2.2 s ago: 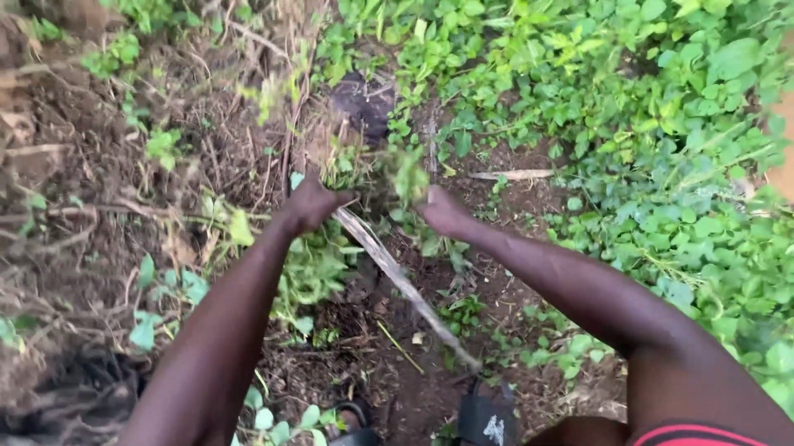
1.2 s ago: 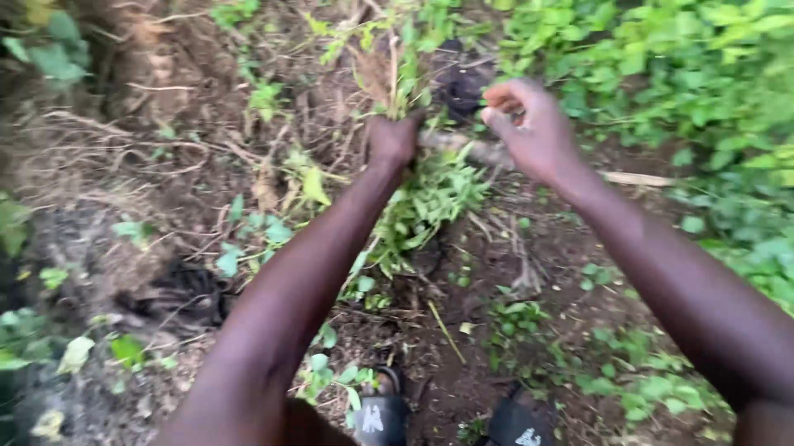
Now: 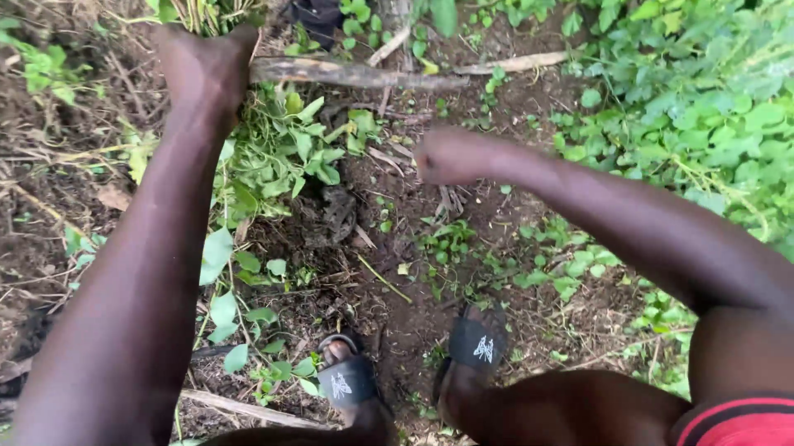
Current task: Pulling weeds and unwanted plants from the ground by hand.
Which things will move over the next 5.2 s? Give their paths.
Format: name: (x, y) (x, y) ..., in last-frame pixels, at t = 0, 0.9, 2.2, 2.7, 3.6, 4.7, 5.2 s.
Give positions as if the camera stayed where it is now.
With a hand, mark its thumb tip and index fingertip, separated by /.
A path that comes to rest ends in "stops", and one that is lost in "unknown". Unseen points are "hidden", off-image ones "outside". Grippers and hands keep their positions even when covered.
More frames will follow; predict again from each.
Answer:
bundle of leafy weeds with roots: (254, 93) (263, 426) (417, 394) (424, 386) (416, 382) (424, 386) (420, 378)
pale dry stalk: (354, 76) (413, 342) (481, 377) (477, 372) (465, 364) (471, 365) (462, 371)
left hand: (246, 33)/(199, 34) (253, 398)/(265, 376) (440, 407)/(409, 422) (438, 403)/(410, 385) (433, 409)/(422, 383) (446, 388)/(386, 406) (440, 396)/(411, 394)
right hand: (421, 170)/(439, 176) (497, 271)/(498, 261) (465, 218)/(465, 230) (444, 214)/(452, 230) (450, 217)/(448, 228) (432, 263)/(445, 278) (465, 298)/(461, 305)

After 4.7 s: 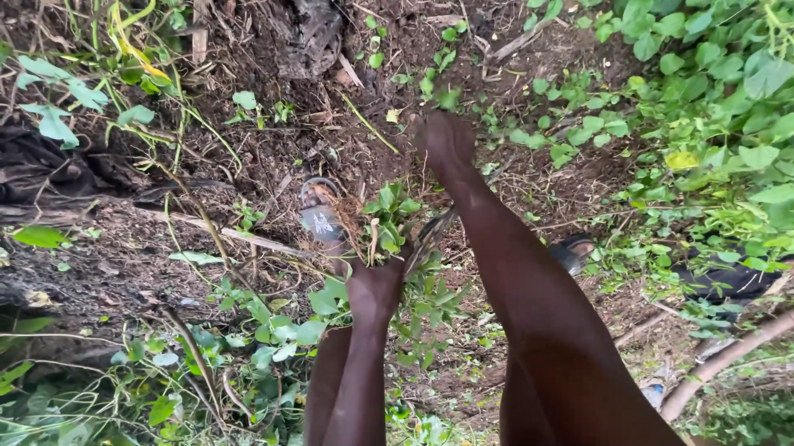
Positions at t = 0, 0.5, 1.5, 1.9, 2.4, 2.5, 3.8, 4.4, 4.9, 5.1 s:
bundle of leafy weeds with roots: (387, 242) (385, 235) (437, 261) (439, 252) (447, 258) (447, 257) (425, 246) (434, 240) (450, 244) (447, 240)
pale dry stalk: (434, 229) (425, 233) (486, 267) (495, 258) (502, 261) (502, 262) (480, 249) (495, 250) (492, 241) (490, 235)
left hand: (406, 247)/(352, 254) (400, 252)/(376, 246) (454, 276)/(406, 268) (458, 267)/(405, 242) (468, 270)/(404, 243) (469, 269)/(407, 242) (445, 264)/(398, 252) (471, 253)/(443, 237) (478, 252)/(427, 239) (468, 251)/(411, 242)
right hand: (415, 120)/(427, 139) (439, 166)/(436, 171) (518, 141)/(526, 140) (557, 177)/(552, 173) (572, 118)/(565, 110) (559, 93)/(559, 84) (532, 144)/(538, 142) (468, 249)/(437, 256) (577, 149)/(571, 147) (602, 100)/(645, 70)

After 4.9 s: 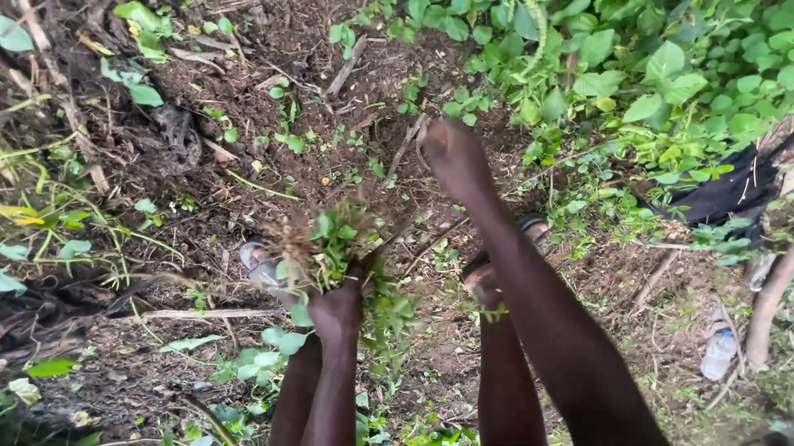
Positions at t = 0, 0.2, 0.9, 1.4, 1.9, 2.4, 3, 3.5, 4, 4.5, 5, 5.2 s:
bundle of leafy weeds with roots: (341, 266) (342, 263) (340, 260) (341, 256) (395, 124) (409, 146) (462, 231) (427, 238) (436, 249) (442, 244) (434, 230) (450, 225)
pale dry stalk: (382, 250) (385, 244) (391, 235) (389, 230) hidden hidden hidden hidden hidden hidden hidden hidden
left hand: (362, 266)/(325, 268) (357, 267)/(316, 275) (355, 265)/(333, 267) (358, 262)/(340, 256) (407, 122)/(395, 137) (423, 142)/(387, 156) (513, 229)/(479, 237) (442, 227)/(412, 216) (451, 234)/(406, 246) (453, 224)/(400, 237) (473, 241)/(424, 238) (482, 241)/(445, 225)
right hand: (419, 141)/(426, 139) (455, 83)/(476, 43) (486, 73)/(482, 84) (467, 80)/(472, 88) (456, 91)/(459, 99) (490, 147)/(475, 152) (509, 223)/(483, 226) (486, 201)/(477, 209) (488, 93)/(493, 92) (496, 106)/(494, 108) (491, 212)/(463, 215) (518, 222)/(461, 220)

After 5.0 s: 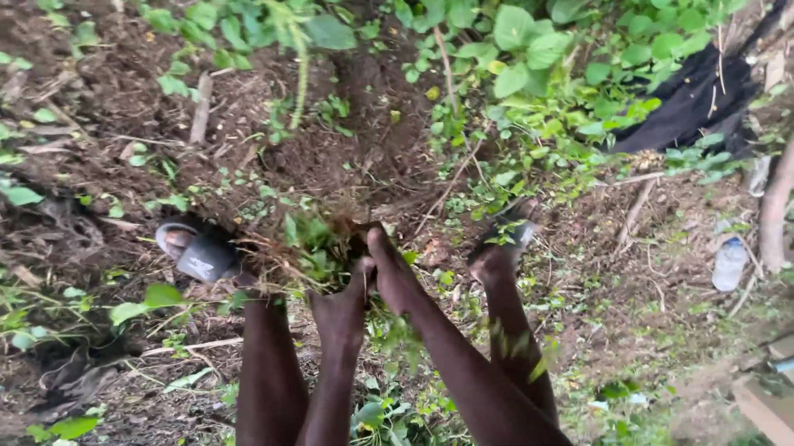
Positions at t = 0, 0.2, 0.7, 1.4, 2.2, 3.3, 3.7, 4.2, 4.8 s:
bundle of leafy weeds with roots: (329, 260) (340, 254) (356, 259) (357, 261) (363, 262) (374, 256) (357, 234) (368, 251) (386, 259)
leafy weed clump with soil-covered roots: hidden hidden (549, 100) (533, 79) (527, 81) (502, 115) (503, 142) (464, 195) hidden
left hand: (367, 264)/(327, 266) (374, 264)/(342, 250) (370, 259)/(328, 255) (376, 266)/(326, 263) (380, 259)/(339, 273) (389, 263)/(327, 280) (366, 270)/(356, 278) (382, 264)/(359, 276) (418, 265)/(397, 248)
right hand: (377, 231)/(367, 228) (400, 240)/(364, 236) (437, 170)/(436, 151) (478, 67)/(481, 40) (481, 66)/(495, 62) (455, 89)/(452, 90) (509, 120)/(510, 113) (447, 188)/(454, 170) (420, 234)/(409, 223)

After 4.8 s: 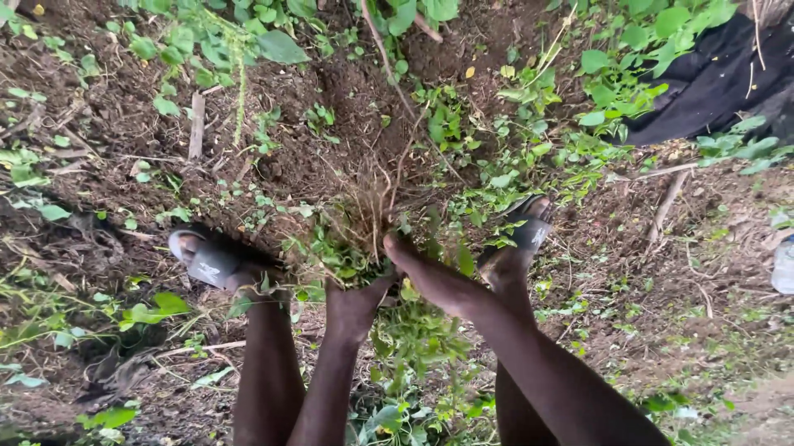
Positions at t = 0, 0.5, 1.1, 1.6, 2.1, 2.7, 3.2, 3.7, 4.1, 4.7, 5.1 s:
bundle of leafy weeds with roots: (366, 266) (328, 263) (314, 272) (322, 271) (327, 270) (320, 270) (326, 277) (292, 280) (307, 277) (306, 275) (314, 272)
long brown stick: (426, 27) (426, 27) (418, 48) (477, 81) (449, 91) (278, 128) (226, 135) (104, 194) (118, 172) (146, 158) (167, 158)
thin dry twig: (391, 77) (391, 77) (418, 115) (566, 299) hidden hidden hidden hidden hidden hidden hidden
handful of small green seedlings: (447, 118) (447, 118) (447, 118) (447, 118) (447, 118) (447, 118) (447, 118) (429, 72) (435, 105) (480, 106) (452, 139)
left hand: (395, 272)/(379, 255) (326, 262)/(289, 252) (307, 264)/(286, 248) (320, 268)/(288, 249) (323, 268)/(296, 252) (346, 276)/(330, 261) (362, 277)/(353, 269) (299, 268)/(293, 260) (315, 265)/(307, 258) (318, 261)/(317, 254) (325, 261)/(319, 254)
right hand: (395, 242)/(395, 229) (400, 136)/(415, 125) (449, 190)/(439, 199) (711, 262)/(667, 249) (445, 21)/(445, 16) (363, 221)/(363, 207) (377, 223)/(346, 238) (407, 90)/(425, 54) (442, 109)/(444, 103) (466, 102)/(471, 115) (454, 123)/(459, 119)

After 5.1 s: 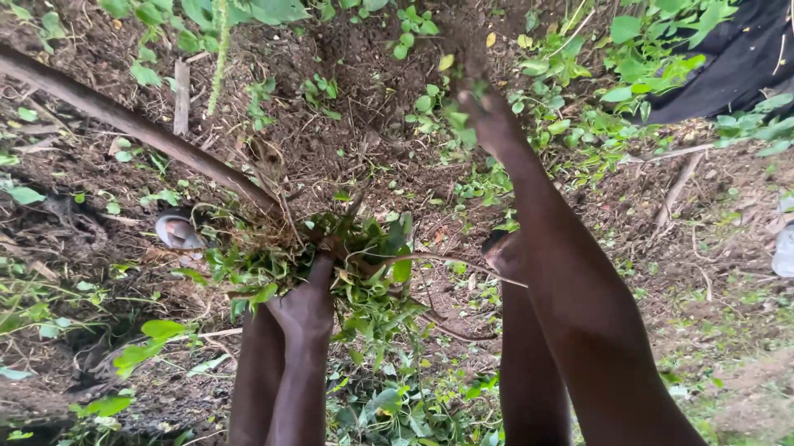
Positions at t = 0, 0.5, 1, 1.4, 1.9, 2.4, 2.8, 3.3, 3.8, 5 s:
bundle of leafy weeds with roots: (316, 260) (318, 260) (313, 265) (306, 265) (307, 266) (300, 262) (290, 260) (293, 259) (282, 261) (208, 288)
long brown stick: (139, 128) (146, 125) (139, 136) (122, 131) (118, 136) (102, 133) (82, 133) (82, 132) (57, 143) outside
handful of small green seedlings: (462, 114) (450, 101) (504, 108) (412, 121) (462, 118) (444, 78) (429, 43) (412, 41) (402, 119) (292, 121)
left hand: (328, 248)/(321, 240) (332, 244)/(325, 240) (327, 249)/(319, 244) (323, 246)/(316, 244) (319, 253)/(312, 245) (315, 249)/(312, 243) (306, 247)/(306, 243) (308, 244)/(306, 240) (291, 245)/(288, 237) (202, 267)/(188, 261)
right hand: (464, 95)/(468, 92) (441, 92)/(442, 120) (493, 117)/(493, 120) (424, 99)/(410, 110) (462, 116)/(473, 119) (429, 9)/(438, 5) (446, 30)/(458, 27) (418, 37)/(432, 14) (398, 90)/(389, 100) (276, 85)/(281, 114)

